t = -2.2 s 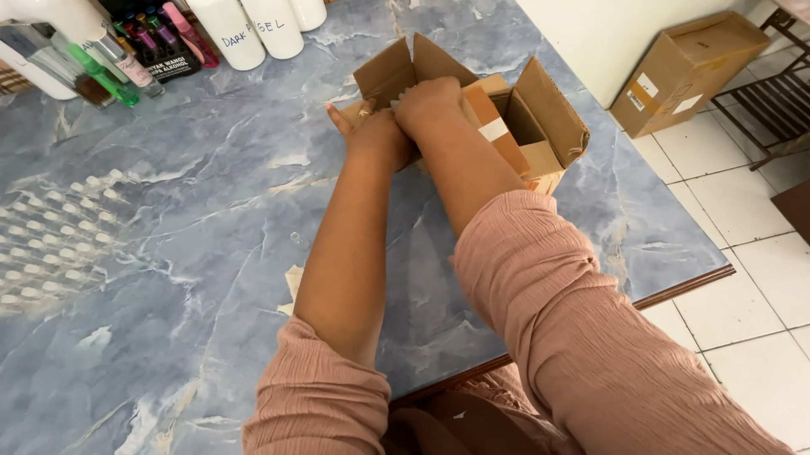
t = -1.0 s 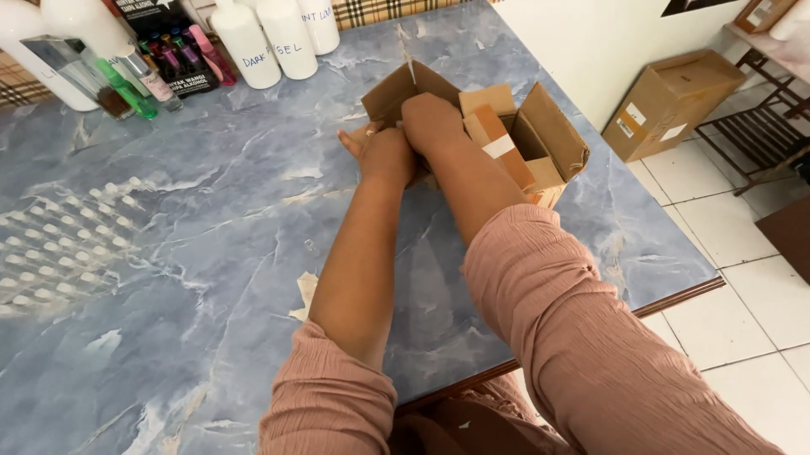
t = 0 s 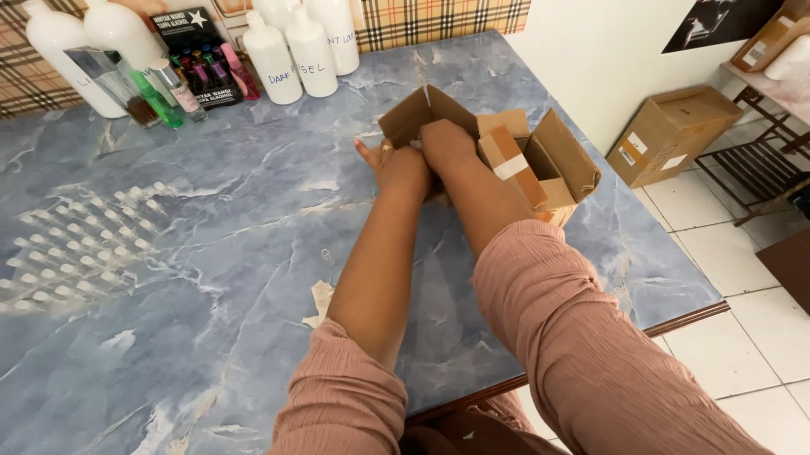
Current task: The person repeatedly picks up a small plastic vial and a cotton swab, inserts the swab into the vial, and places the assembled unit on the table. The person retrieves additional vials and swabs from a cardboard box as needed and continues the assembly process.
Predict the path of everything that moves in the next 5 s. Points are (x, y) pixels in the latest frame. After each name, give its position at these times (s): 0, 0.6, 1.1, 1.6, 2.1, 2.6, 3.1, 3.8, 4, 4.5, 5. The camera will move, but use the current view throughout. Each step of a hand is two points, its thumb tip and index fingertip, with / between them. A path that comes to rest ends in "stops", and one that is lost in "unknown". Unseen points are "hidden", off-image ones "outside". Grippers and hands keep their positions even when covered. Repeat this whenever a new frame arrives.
white folded cloth: (320, 301) (320, 301) (320, 301) (320, 301) (320, 301) (320, 301) (320, 301) (320, 301) (320, 301) (320, 301) (339, 324)
small white spray pump with tube: hidden hidden hidden hidden hidden hidden hidden (320, 264) (304, 257) (298, 260) (294, 261)
left hand: (413, 169)/(417, 160) (423, 158)/(431, 161) (410, 141)/(435, 139) (397, 163)/(404, 163) (396, 165)/(408, 161) (392, 123)/(397, 138) (320, 206)/(325, 204) (321, 270)/(315, 256) (302, 266)/(292, 245) (298, 268)/(289, 246) (295, 268)/(294, 251)
right hand: (437, 142)/(434, 146) (425, 106)/(418, 76) (442, 93)/(427, 55) (434, 158)/(433, 162) (437, 148)/(437, 153) (401, 114)/(392, 119) (321, 190)/(312, 189) (321, 261)/(311, 244) (329, 257)/(323, 250) (355, 267)/(358, 267) (329, 336)/(327, 309)

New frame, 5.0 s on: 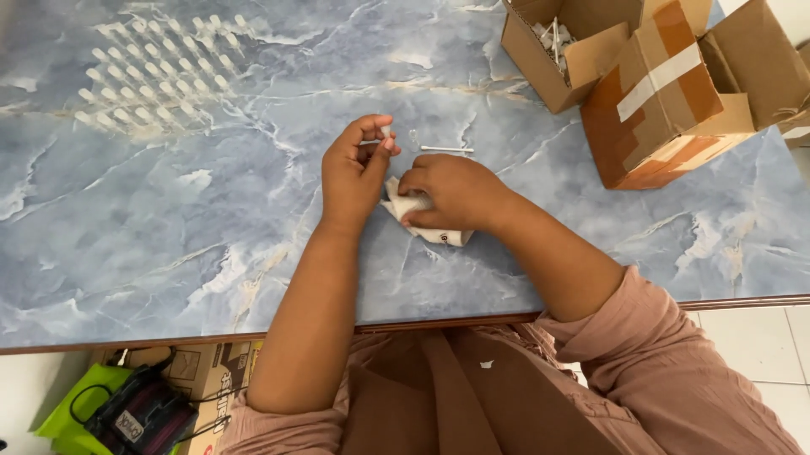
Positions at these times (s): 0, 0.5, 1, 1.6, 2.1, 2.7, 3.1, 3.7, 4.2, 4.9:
white folded cloth: (420, 212) (435, 172) (429, 182) (431, 181) (432, 182) (432, 183) (432, 182) (421, 198) stops
white cotton swab: (447, 149) (447, 149) (447, 149) (447, 149) (447, 149) (447, 149) (447, 149) (447, 149) (446, 146) (434, 138)
small white spray pump with tube: (386, 133) (391, 136) (402, 147) (404, 148) (402, 146) (404, 146) (394, 142) (375, 131) (401, 143) (408, 151)
left hand: (385, 140)/(389, 121) (394, 144)/(390, 126) (409, 151)/(396, 139) (412, 152)/(403, 138) (405, 151)/(396, 139) (408, 151)/(400, 139) (395, 147)/(389, 125) (377, 135)/(375, 120) (400, 150)/(401, 136) (415, 162)/(411, 145)
right hand: (407, 222)/(407, 195) (429, 150)/(426, 141) (417, 157)/(411, 144) (417, 158)/(412, 144) (419, 154)/(415, 145) (418, 158)/(413, 146) (417, 158)/(414, 143) (431, 151)/(420, 133) (450, 154)/(451, 149) (439, 141)/(442, 144)

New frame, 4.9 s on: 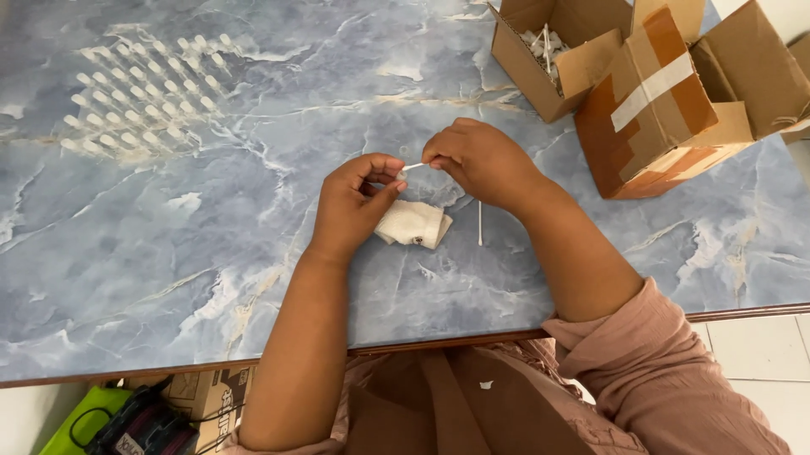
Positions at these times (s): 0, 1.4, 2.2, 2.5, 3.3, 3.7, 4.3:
white cotton swab: (423, 164) (427, 177) (428, 195) stops
small white spray pump with tube: (399, 173) (404, 181) (401, 169) (399, 166) (412, 141) (410, 149) (403, 155)
tiny clear plastic cap: hidden hidden (405, 162) (400, 161) (416, 137) hidden hidden
left hand: (406, 184)/(402, 166) (408, 191)/(408, 173) (406, 181)/(397, 161) (405, 176)/(395, 154) (407, 170)/(405, 150) (404, 172)/(404, 154) (406, 176)/(405, 160)
right hand: (429, 162)/(432, 165) (432, 174)/(433, 179) (407, 174)/(402, 158) (403, 164)/(401, 153) (416, 138)/(415, 123) (415, 141)/(411, 130) (403, 153)/(400, 145)

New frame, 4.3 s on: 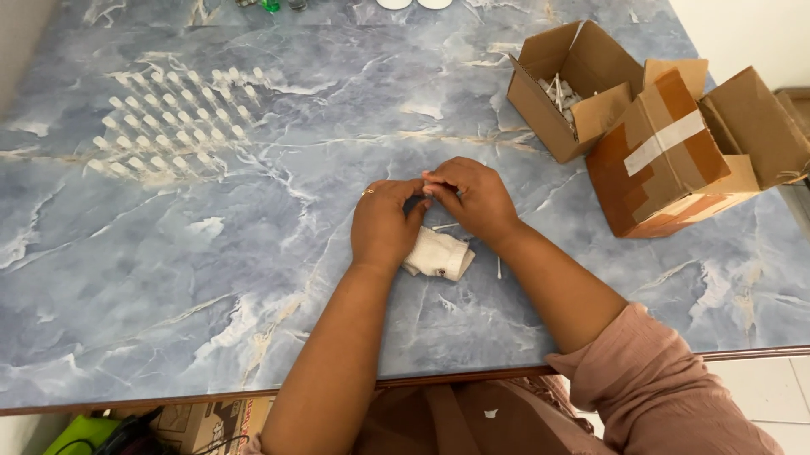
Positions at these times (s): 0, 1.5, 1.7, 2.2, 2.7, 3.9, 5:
small white spray pump with tube: (427, 187) (438, 168) (440, 162) (430, 168) (427, 171) (432, 173) (437, 163)
small clear vial: (424, 197) (437, 184) (439, 178) (432, 184) (429, 187) (432, 188) (438, 178)
left hand: (427, 207)/(427, 191) (423, 193)/(431, 178) (426, 190)/(435, 179) (436, 199)/(429, 189) (430, 195)/(432, 185) (427, 196)/(421, 157) (419, 194)/(415, 158)
right hand: (426, 185)/(424, 178) (430, 196)/(434, 158) (433, 190)/(439, 151) (425, 191)/(427, 158) (423, 193)/(422, 159) (429, 198)/(430, 163) (435, 190)/(439, 153)

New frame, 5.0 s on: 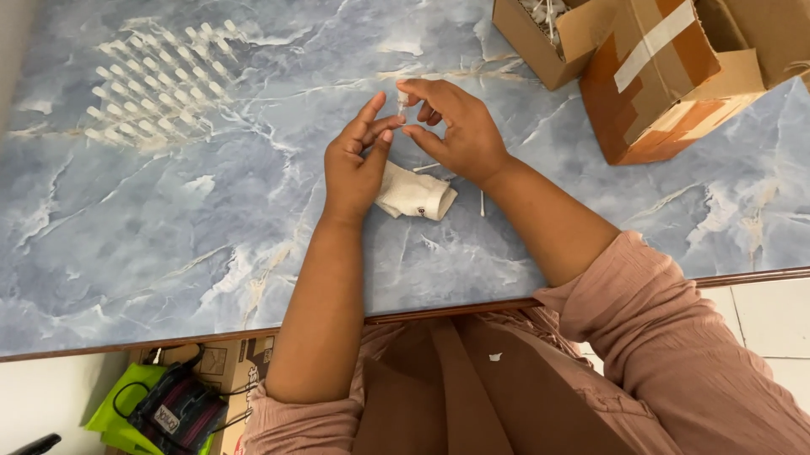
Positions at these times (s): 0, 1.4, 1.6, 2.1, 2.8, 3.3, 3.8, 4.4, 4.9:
small white spray pump with tube: (402, 97) (395, 98) (419, 95) (412, 90) (404, 97) (406, 94) (408, 96) (398, 104) (397, 102)
tiny clear plastic cap: (402, 92) (389, 96) (423, 92) (412, 84) (404, 93) (407, 90) (407, 90) (396, 100) (395, 99)
left hand: (389, 133)/(382, 96) (384, 133)/(368, 86) (393, 136)/(380, 89) (392, 139)/(380, 90) (398, 135)/(397, 105) (391, 129)/(392, 106) (397, 131)/(399, 113) (395, 131)/(399, 116) (401, 133)/(397, 122)
right hand: (404, 128)/(402, 86) (419, 114)/(418, 106) (423, 99)/(423, 85) (414, 117)/(411, 77) (402, 129)/(403, 87) (403, 129)/(405, 82) (409, 124)/(399, 81) (404, 132)/(393, 92) (405, 136)/(394, 90)

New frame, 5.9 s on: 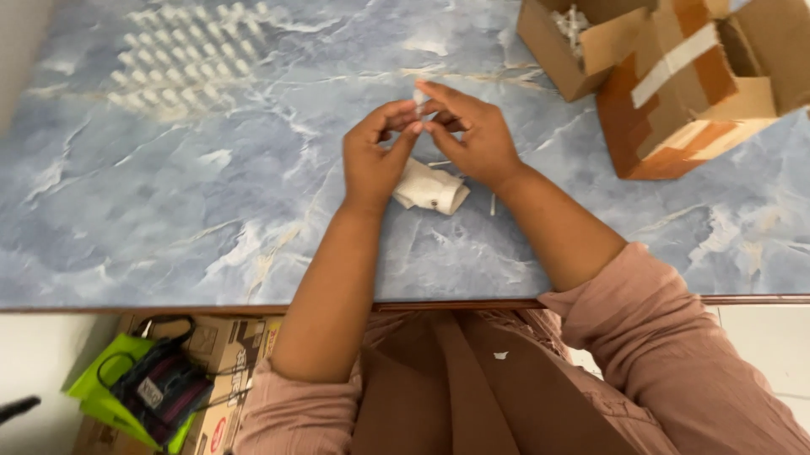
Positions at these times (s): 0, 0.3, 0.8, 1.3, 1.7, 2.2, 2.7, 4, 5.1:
small white spray pump with tube: (420, 97) (428, 98) (302, 63) (242, 90) (232, 85) (237, 83) hidden hidden hidden
small clear vial: (420, 112) (425, 115) (300, 84) (251, 102) (240, 97) (245, 97) hidden hidden hidden
tiny clear plastic cap: (420, 92) (430, 94) (302, 57) hidden hidden hidden hidden hidden hidden
left hand: (420, 125)/(414, 106) (422, 124)/(420, 106) (295, 104)/(293, 72) (246, 131)/(233, 99) (249, 132)/(235, 102) (247, 132)/(227, 101) (215, 111)/(227, 113) (418, 99)/(416, 84) (430, 129)/(415, 150)
right hand: (426, 125)/(422, 84) (424, 123)/(426, 84) (301, 87)/(283, 53) (239, 98)/(240, 87) (231, 99)/(234, 90) (253, 106)/(249, 84) (266, 105)/(264, 82) (523, 111)/(529, 72) (484, 140)/(512, 148)

